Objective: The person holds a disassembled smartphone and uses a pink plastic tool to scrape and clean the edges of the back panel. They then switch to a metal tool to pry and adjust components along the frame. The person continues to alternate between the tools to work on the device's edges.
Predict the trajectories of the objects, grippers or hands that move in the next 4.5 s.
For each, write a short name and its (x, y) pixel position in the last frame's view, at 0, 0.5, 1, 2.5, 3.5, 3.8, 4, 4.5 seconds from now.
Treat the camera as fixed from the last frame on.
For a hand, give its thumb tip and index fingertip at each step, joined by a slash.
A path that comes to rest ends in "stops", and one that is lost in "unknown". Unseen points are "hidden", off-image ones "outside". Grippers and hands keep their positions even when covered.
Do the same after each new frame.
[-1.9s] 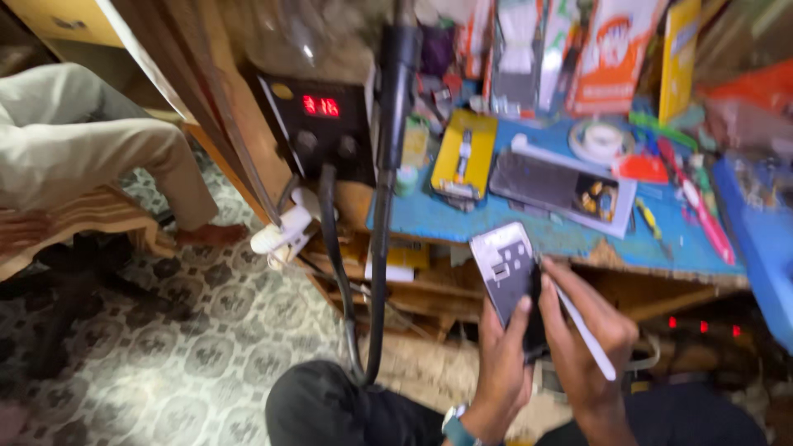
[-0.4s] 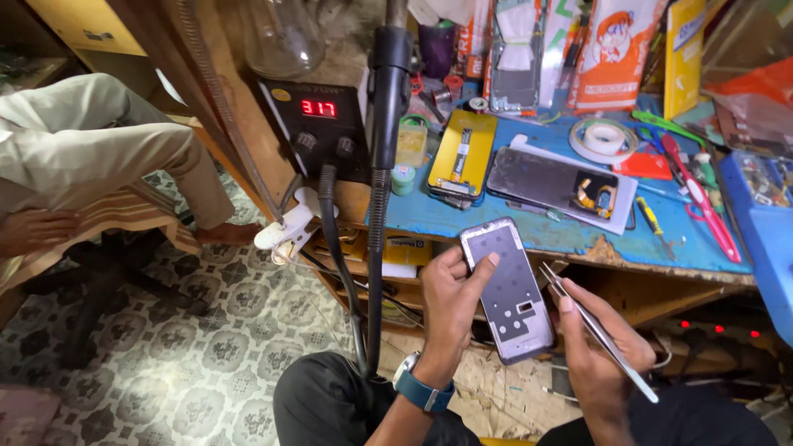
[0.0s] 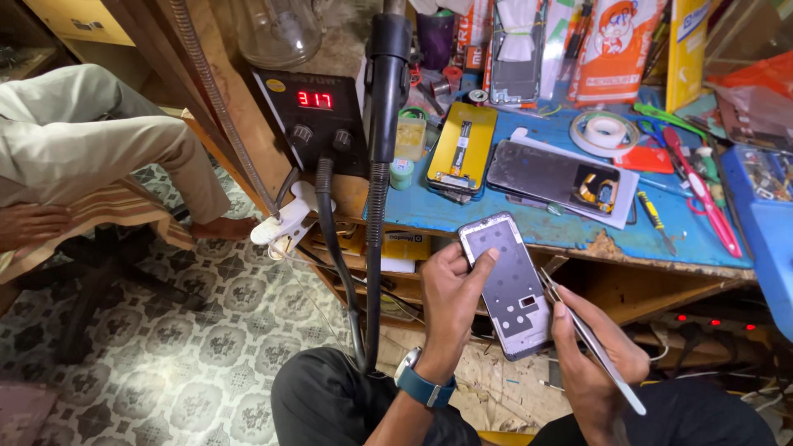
metal tweezers: (593, 343) (578, 333) (565, 328) (581, 323) (563, 278) (557, 275) (563, 274) (570, 279)
right hand: (560, 306)/(568, 286) (548, 293)/(556, 272) (537, 274)/(543, 254) (549, 296)/(557, 275) (530, 247)/(535, 228) (524, 246)/(529, 226) (527, 242)/(531, 222) (535, 251)/(542, 230)

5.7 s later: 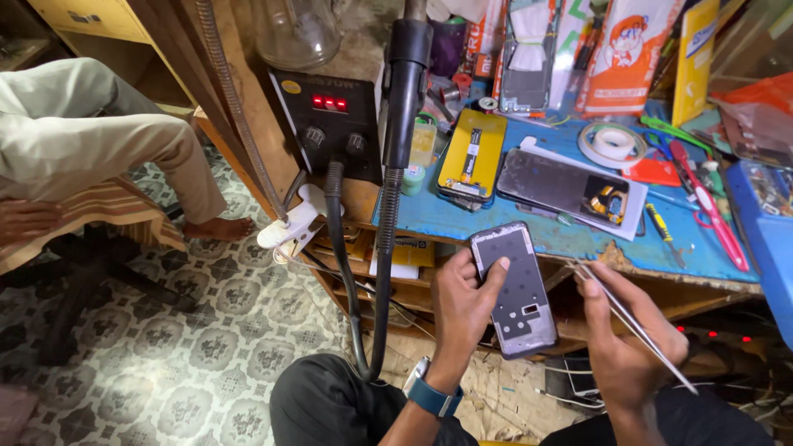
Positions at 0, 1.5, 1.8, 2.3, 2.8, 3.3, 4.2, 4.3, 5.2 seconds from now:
disassembled smartphone body: (513, 290) (524, 300) (523, 301) (537, 278) (505, 275) stops
metal tweezers: (634, 326) (571, 280) (581, 292) (662, 397) (647, 329) (603, 355) (602, 359) (597, 343) (598, 339)
left hand: (506, 261)/(501, 256) (521, 275)/(525, 259) (520, 275)/(524, 260) (481, 261)/(479, 230) (515, 305)/(497, 267) (511, 291)/(496, 269) (514, 292)/(497, 264) (514, 290)/(496, 261) (513, 291)/(502, 270)
right hand: (591, 281)/(604, 264) (532, 254)/(536, 234) (531, 276)/(528, 254) (621, 343)/(618, 322) (603, 293)/(609, 270) (566, 319)/(573, 297) (556, 305)/(563, 283) (558, 303)/(566, 281) (560, 310)/(566, 290)

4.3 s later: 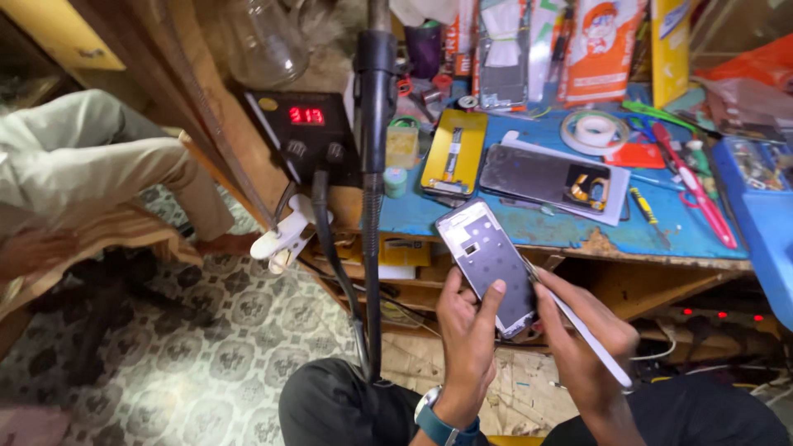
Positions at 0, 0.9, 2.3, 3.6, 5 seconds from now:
disassembled smartphone body: (488, 266) (490, 268) (526, 412) (552, 419) (508, 386)
metal tweezers: (580, 327) (584, 325) (710, 225) stops
black phone screen with white sheet: (551, 180) (551, 180) (551, 180) (551, 180) (549, 164)
left hand: (502, 282)/(484, 254) (501, 283)/(490, 263) (477, 397)/(489, 403) (495, 377)/(583, 362) (470, 344)/(526, 336)
right hand: (542, 291)/(549, 269) (546, 297)/(551, 278) (576, 338)/(567, 301) (789, 302)/outside (618, 191)/(588, 158)

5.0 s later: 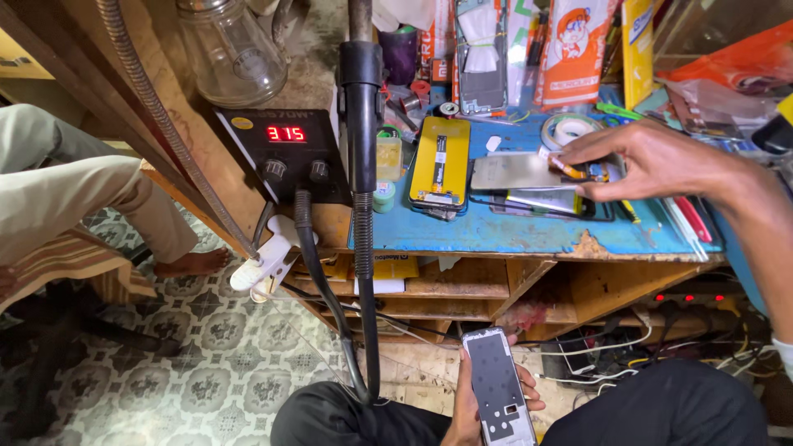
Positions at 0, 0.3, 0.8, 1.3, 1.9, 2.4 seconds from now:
black phone screen with white sheet: (535, 171) (572, 136) (575, 145) (550, 149) stops
phone battery with yellow edges: (543, 201) (543, 201) (543, 201) (522, 184) (560, 134) (570, 226)
left hand: (458, 349)/(511, 336) (456, 350)/(509, 335) (457, 348)/(510, 335) (457, 348)/(511, 334) (455, 347)/(517, 332) (481, 361)/(499, 338)
right hand: (594, 192)/(564, 160) (610, 174)/(593, 128) (600, 186)/(597, 135) (521, 189)/(515, 157) (592, 141)/(567, 102) (609, 239)/(621, 240)

